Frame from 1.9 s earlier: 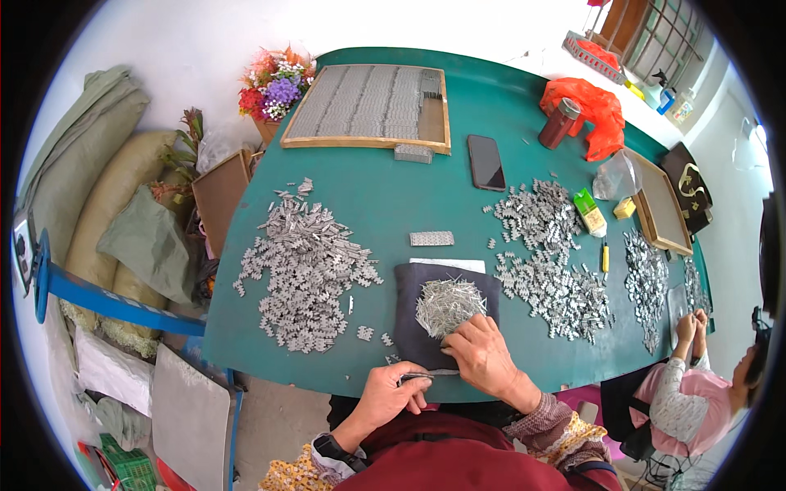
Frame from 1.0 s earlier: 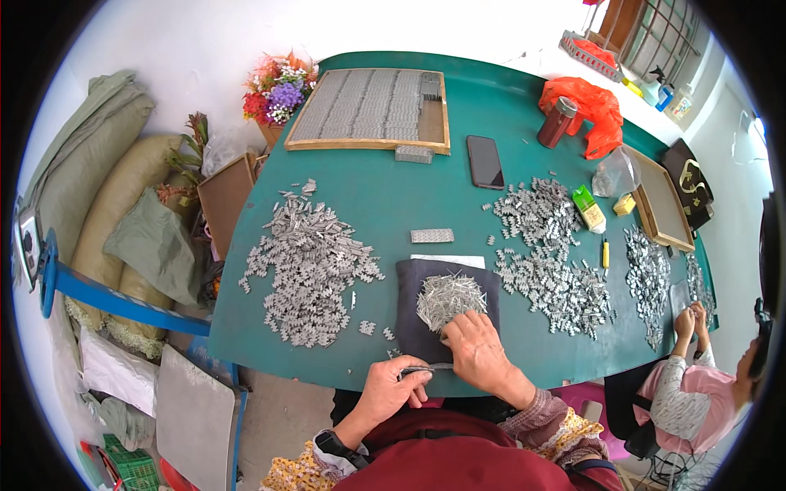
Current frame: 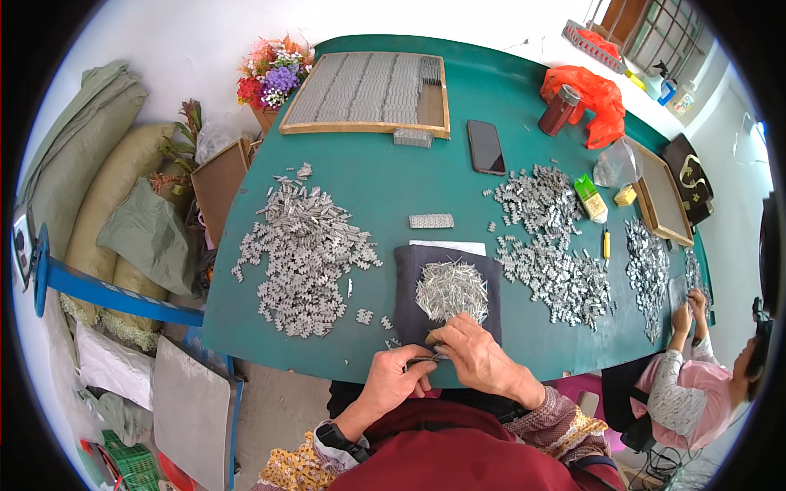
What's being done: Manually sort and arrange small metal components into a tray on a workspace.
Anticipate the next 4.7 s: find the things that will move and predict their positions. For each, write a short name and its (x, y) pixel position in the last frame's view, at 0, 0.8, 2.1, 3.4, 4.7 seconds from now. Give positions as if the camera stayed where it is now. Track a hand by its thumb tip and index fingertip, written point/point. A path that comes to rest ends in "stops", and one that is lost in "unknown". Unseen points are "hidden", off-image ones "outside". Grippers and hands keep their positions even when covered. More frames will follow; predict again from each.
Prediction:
long metal watch band section: (421, 360) (421, 362) (426, 364) (433, 358) (452, 349)
left hand: (431, 364)/(436, 362) (433, 365)/(438, 364) (440, 368)/(442, 368) (450, 357)/(450, 365) (465, 355)/(463, 355)
right hand: (445, 350)/(437, 338) (439, 364)/(431, 352) (443, 356)/(443, 351) (446, 347)/(448, 350) (472, 362)/(477, 337)

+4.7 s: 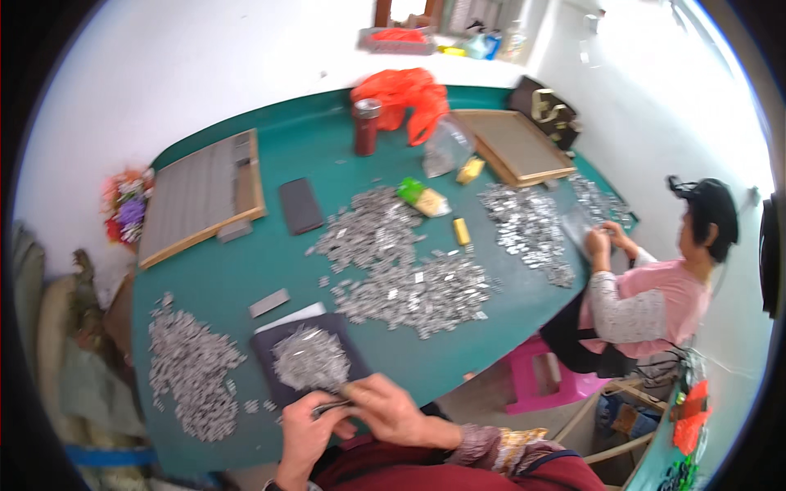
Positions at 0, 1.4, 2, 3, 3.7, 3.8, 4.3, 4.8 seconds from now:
long metal watch band section: (330, 406) (334, 419) (344, 412) (324, 402) (273, 419) (280, 421) (299, 422) (305, 422)
left hand: (346, 406)/(346, 406) (356, 422)/(355, 418) (360, 416)/(362, 410) (337, 404)/(338, 396) (285, 415)/(287, 412) (291, 418)/(293, 414) (311, 420)/(313, 416) (317, 420)/(319, 417)
right hand: (356, 409)/(344, 389) (424, 360)/(419, 346) (499, 294)/(503, 293) (348, 400)/(350, 395) (335, 387)/(328, 382) (331, 385)/(325, 380) (336, 398)/(329, 389) (335, 398)/(328, 393)

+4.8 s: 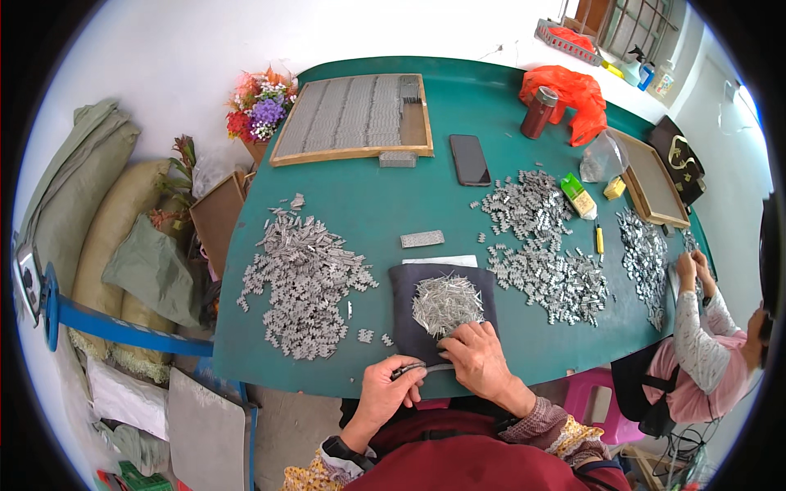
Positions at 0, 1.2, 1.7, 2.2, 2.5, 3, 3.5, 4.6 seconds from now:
long metal watch band section: (408, 368) (418, 371) (417, 365) (433, 350) (444, 336) (454, 332) (447, 302) (429, 248)
left hand: (422, 370)/(423, 367) (429, 373)/(432, 369) (429, 368)/(431, 365) (443, 354)/(442, 347) (453, 346)/(451, 336) (456, 340)/(456, 329) (430, 304)/(436, 295) (364, 327)/(364, 315)
right hand: (448, 354)/(445, 346) (438, 360)/(439, 356) (443, 371)/(433, 359) (452, 350)/(447, 339) (460, 334)/(463, 328) (472, 330)/(477, 324) (471, 300)/(474, 296) (463, 316)/(462, 311)

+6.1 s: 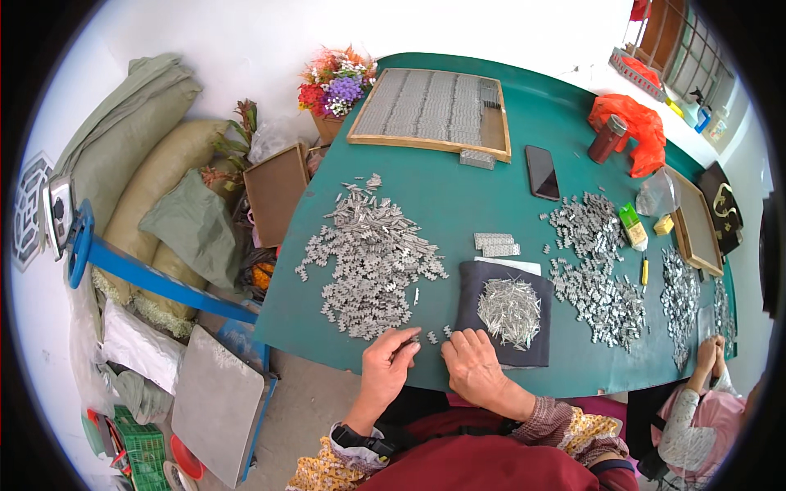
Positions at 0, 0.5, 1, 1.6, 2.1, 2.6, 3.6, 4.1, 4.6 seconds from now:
short metal watch band section: (405, 345) (404, 352) (411, 355) (421, 358) (411, 353) (419, 353) (437, 340) (442, 342) (450, 344)
left hand: (416, 347)/(417, 331) (413, 356)/(410, 348) (419, 362)/(417, 353) (431, 362)/(431, 352) (415, 354)/(414, 351) (425, 359)/(420, 347) (435, 343)/(437, 340) (436, 347)/(441, 337) (443, 350)/(446, 340)
right hand: (450, 357)/(451, 357) (443, 356)/(442, 351) (454, 352)/(451, 345) (442, 357)/(440, 350) (449, 348)/(449, 342) (436, 353)/(432, 341) (458, 338)/(457, 331) (459, 347)/(459, 339) (465, 342)/(462, 340)

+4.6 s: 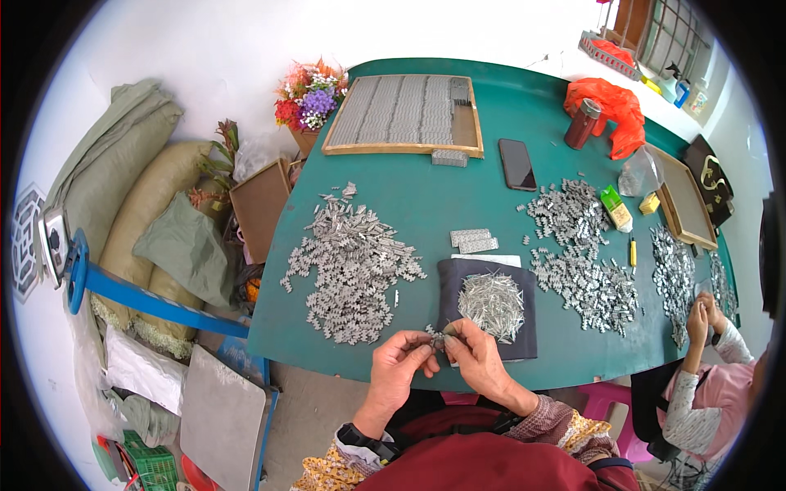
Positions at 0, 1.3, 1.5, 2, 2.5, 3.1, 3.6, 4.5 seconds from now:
short metal watch band section: (435, 342) (434, 336) (436, 336) (448, 341) (453, 335) (449, 343) (448, 346) (472, 348)
left hand: (428, 349)/(430, 339) (427, 344)/(429, 336) (431, 343)/(430, 334) (443, 346)/(442, 338) (453, 338)/(455, 334) (450, 347)/(452, 343) (450, 351)/(452, 347) (472, 354)/(476, 350)
right hand: (449, 340)/(447, 338) (449, 338)/(446, 335) (449, 338)/(447, 336) (460, 341)/(458, 337) (484, 333)/(483, 327) (493, 341)/(490, 333) (479, 341)/(481, 334) (484, 338)/(485, 336)

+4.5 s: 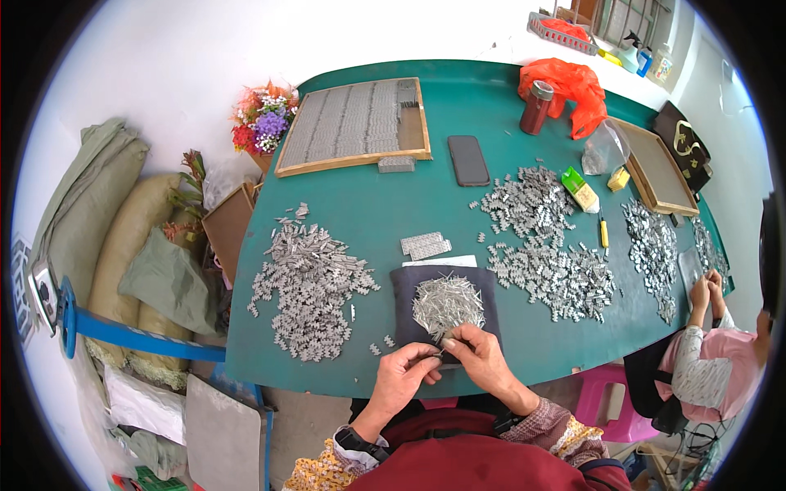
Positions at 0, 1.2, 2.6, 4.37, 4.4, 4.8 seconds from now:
short metal watch band section: (435, 354) (435, 353) (426, 355) (374, 376) (370, 377) (361, 381)
left hand: (435, 359)/(439, 355) (435, 357)/(437, 353) (430, 358)/(434, 355) (374, 381)/(379, 375) (371, 382)/(376, 375) (363, 385)/(366, 378)
right hand: (445, 343)/(447, 340) (454, 354)/(445, 345) (442, 371)/(432, 352) (403, 333)/(398, 329) (402, 334)/(399, 330) (401, 345)/(399, 337)

